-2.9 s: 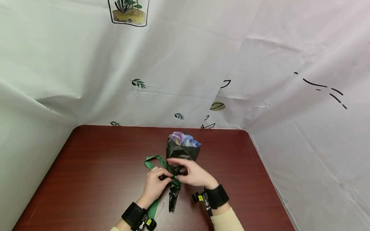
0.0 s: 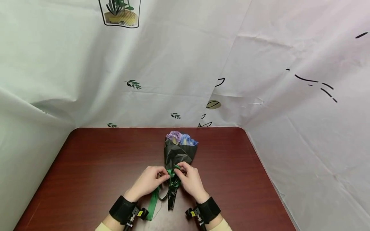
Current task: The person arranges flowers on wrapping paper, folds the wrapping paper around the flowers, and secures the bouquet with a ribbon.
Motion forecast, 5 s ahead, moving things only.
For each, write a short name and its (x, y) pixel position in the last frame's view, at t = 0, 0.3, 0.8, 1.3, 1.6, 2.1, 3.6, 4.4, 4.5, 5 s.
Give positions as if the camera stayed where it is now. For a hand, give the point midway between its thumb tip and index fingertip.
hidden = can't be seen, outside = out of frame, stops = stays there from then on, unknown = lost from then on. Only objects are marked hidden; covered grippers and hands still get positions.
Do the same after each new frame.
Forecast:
left hand: (170, 179) (171, 171) (174, 175) (172, 177) (171, 177) (170, 176) (178, 178) (175, 176) stops
right hand: (175, 170) (175, 171) (174, 172) (178, 171) (174, 175) (175, 179) (179, 175) (182, 173) (182, 173) (182, 170)

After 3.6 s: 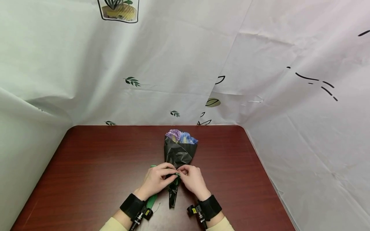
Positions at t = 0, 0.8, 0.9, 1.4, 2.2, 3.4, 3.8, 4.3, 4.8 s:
green satin ribbon: (173, 177) (174, 174) (174, 174) (175, 173) (175, 172) (176, 170) (174, 171) stops
left hand: (177, 176) (174, 175) (174, 175) (173, 173) (173, 172) (173, 169) stops
right hand: (178, 173) (181, 172) (181, 171) (181, 168) (179, 167) (169, 181) (164, 185) (175, 189) (187, 176)

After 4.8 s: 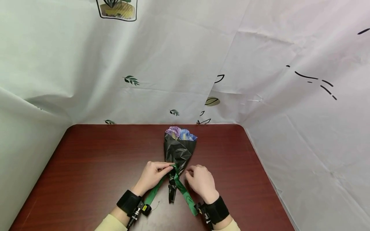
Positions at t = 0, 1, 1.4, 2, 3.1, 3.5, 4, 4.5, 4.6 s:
right hand: (187, 175) (178, 170) (174, 170) (176, 173) (185, 169) (181, 172) (184, 170) (186, 173) (187, 174)

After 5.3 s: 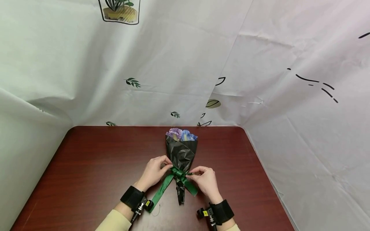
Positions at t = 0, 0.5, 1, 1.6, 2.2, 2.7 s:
left hand: (172, 167) (172, 167) (169, 167) (169, 167) (165, 172) unknown

